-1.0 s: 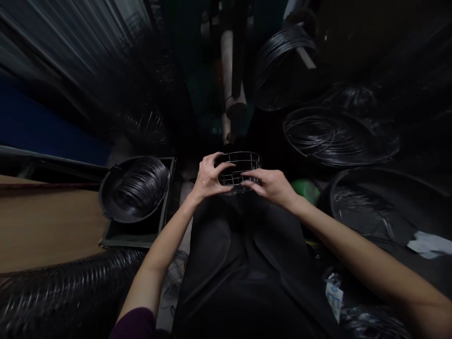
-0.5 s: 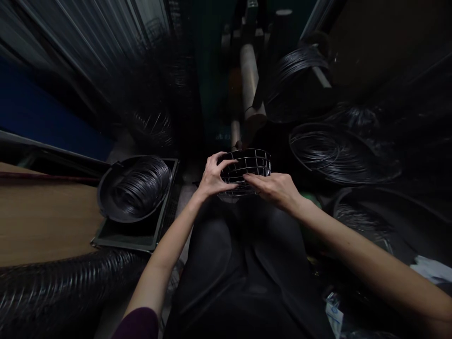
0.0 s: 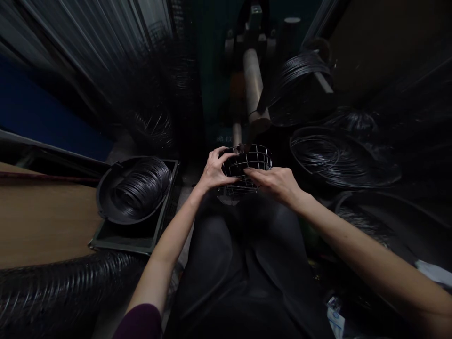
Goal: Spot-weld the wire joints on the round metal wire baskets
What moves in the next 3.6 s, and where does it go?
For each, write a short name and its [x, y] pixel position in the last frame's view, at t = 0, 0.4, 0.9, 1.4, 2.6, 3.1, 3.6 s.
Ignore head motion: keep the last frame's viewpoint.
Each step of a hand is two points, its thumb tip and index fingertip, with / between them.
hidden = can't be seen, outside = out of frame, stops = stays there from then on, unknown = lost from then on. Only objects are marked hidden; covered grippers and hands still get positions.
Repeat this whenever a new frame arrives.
round metal wire basket: [246, 169] [245, 167] [241, 160] [236, 155] [244, 176] [248, 175] [247, 169]
left hand: [237, 179]/[236, 155] [239, 173]/[235, 149] [236, 159]/[232, 135] [224, 176]/[205, 147] [228, 189]/[233, 168] [233, 187]/[239, 165] [232, 179]/[238, 157]
right hand: [256, 176]/[244, 171] [256, 167]/[257, 165] [253, 153]/[255, 151] [284, 225]/[282, 232] [244, 190]/[241, 179] [258, 184]/[250, 178] [256, 176]/[249, 172]

